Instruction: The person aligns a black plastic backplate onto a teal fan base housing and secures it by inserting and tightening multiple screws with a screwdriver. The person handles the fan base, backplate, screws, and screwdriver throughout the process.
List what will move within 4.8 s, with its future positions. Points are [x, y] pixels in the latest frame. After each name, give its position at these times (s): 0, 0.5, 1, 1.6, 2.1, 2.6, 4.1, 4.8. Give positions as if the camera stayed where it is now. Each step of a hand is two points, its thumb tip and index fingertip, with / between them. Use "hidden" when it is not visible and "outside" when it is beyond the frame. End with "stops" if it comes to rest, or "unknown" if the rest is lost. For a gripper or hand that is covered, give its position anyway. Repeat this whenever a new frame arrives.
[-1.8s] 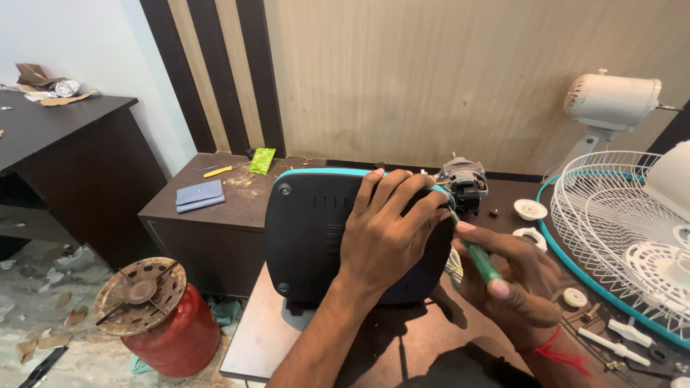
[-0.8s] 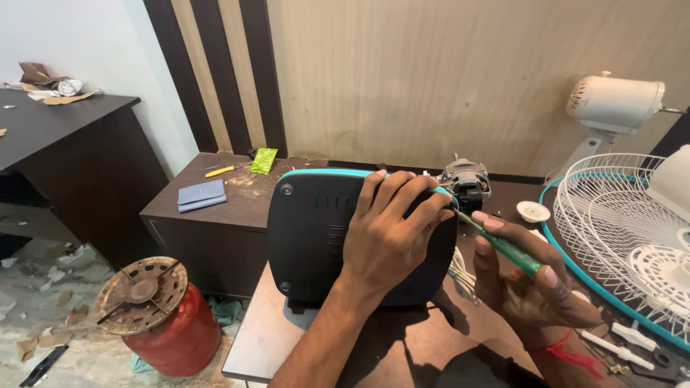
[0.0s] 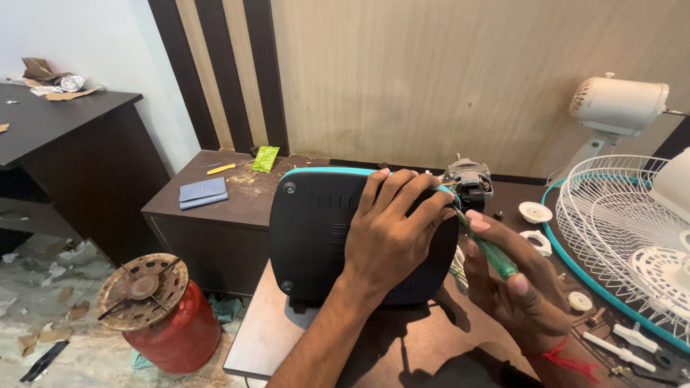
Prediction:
green screwdriver: [487, 248] [493, 243] [482, 251] [499, 245] [503, 245] [488, 251] [492, 238] [489, 238]
right hand: [470, 247]/[509, 261] [473, 241]/[529, 254] [457, 253]/[500, 270] [476, 236]/[539, 257] [480, 232]/[546, 266] [464, 247]/[498, 269] [482, 233]/[528, 255] [477, 228]/[520, 246]

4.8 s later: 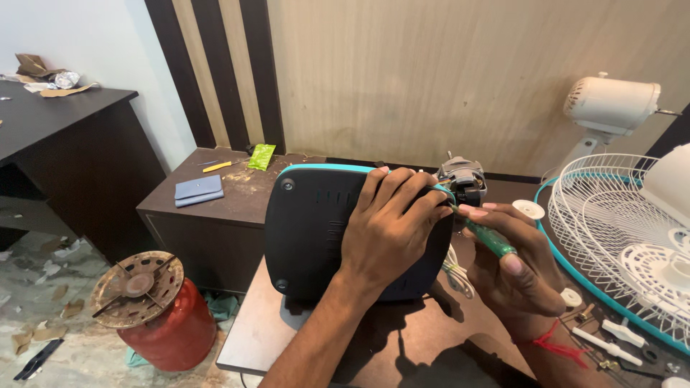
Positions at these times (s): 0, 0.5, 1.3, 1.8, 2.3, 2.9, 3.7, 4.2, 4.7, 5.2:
green screwdriver: [485, 234] [564, 217] [519, 205] [488, 222] [487, 224] [513, 213] [507, 221] [500, 222] [501, 221] [528, 219]
small black rubber foot: hidden [495, 213] [495, 213] hidden hidden hidden hidden [469, 244] [469, 247] [457, 256]
left hand: [448, 210]/[438, 193] [457, 212]/[441, 193] [446, 217]/[441, 196] [420, 207]/[416, 202] [422, 213]/[420, 207] [428, 219]/[429, 211] [472, 264]/[471, 240] [473, 255]/[467, 232] [458, 249]/[460, 232] [453, 253]/[451, 243]
right hand: [474, 225]/[515, 241] [539, 220]/[598, 221] [525, 213]/[521, 199] [502, 233]/[493, 202] [502, 231]/[489, 212] [497, 222]/[505, 214] [483, 244]/[492, 231] [473, 235]/[492, 213] [478, 233]/[490, 211] [510, 217]/[508, 234]

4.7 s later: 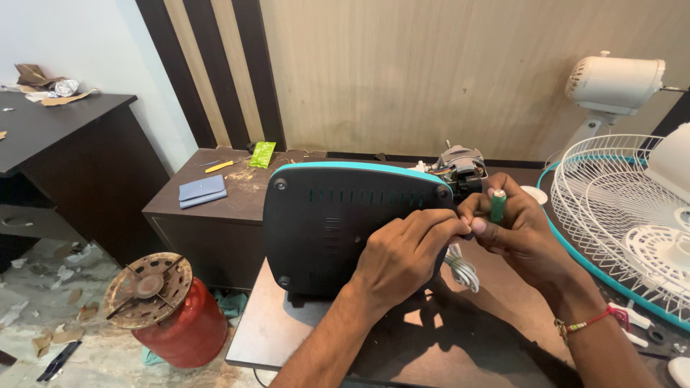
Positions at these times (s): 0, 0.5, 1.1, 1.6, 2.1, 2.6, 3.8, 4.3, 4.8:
green screwdriver: [498, 207] [525, 204] [529, 246] [517, 280] [513, 285] [513, 284] [536, 275] [533, 280] [542, 282]
small black rubber foot: [467, 235] [454, 244] [441, 251] [451, 256] [452, 255] [455, 254] [472, 253] [464, 252] [466, 251]
left hand: [455, 237]/[456, 220] [450, 242]/[447, 232] [436, 252]/[431, 243] [445, 256]/[439, 247] [449, 254]/[449, 241] [361, 216]/[338, 203] [304, 234]/[307, 236] stops
right hand: [475, 220]/[488, 198] [507, 203]/[507, 220] [467, 261]/[499, 246] [457, 268]/[488, 267] [456, 264]/[493, 261] [461, 264]/[493, 271] [481, 265]/[508, 262] [473, 262]/[501, 264] [479, 257]/[509, 265]

